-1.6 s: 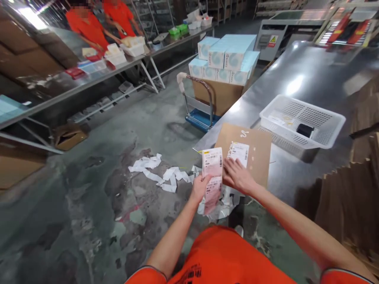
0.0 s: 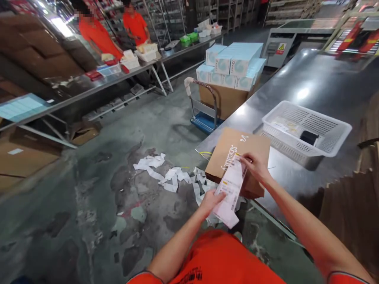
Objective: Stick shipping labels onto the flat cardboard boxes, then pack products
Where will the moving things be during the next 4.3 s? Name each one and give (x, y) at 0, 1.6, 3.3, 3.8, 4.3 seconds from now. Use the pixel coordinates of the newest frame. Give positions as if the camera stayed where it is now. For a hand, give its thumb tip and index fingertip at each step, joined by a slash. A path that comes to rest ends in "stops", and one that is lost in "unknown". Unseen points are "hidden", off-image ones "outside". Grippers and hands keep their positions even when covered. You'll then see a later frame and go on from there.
flat brown cardboard box: hidden (247, 167) hidden outside hidden
strip of shipping labels: (228, 199) (257, 228) (248, 221) (258, 246) (218, 203)
white shipping label: hidden (264, 215) hidden outside hidden
white shipping label: hidden hidden (255, 209) (266, 234) (232, 169)
left hand: (229, 194)/(225, 198) (260, 227)/(252, 201) (253, 223)/(251, 224) (267, 253)/(261, 218) (215, 203)/(209, 211)
right hand: (238, 160)/(240, 162) (268, 204)/(262, 200) unknown

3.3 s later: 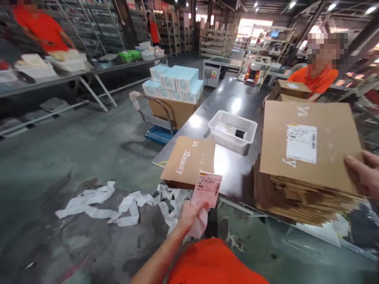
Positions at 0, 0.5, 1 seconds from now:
strip of shipping labels: (204, 201) (209, 213) (181, 201)
white shipping label: (207, 189) (213, 201) (187, 165)
left hand: (206, 200)/(207, 203) (213, 212)/(211, 193) (177, 203)/(173, 213)

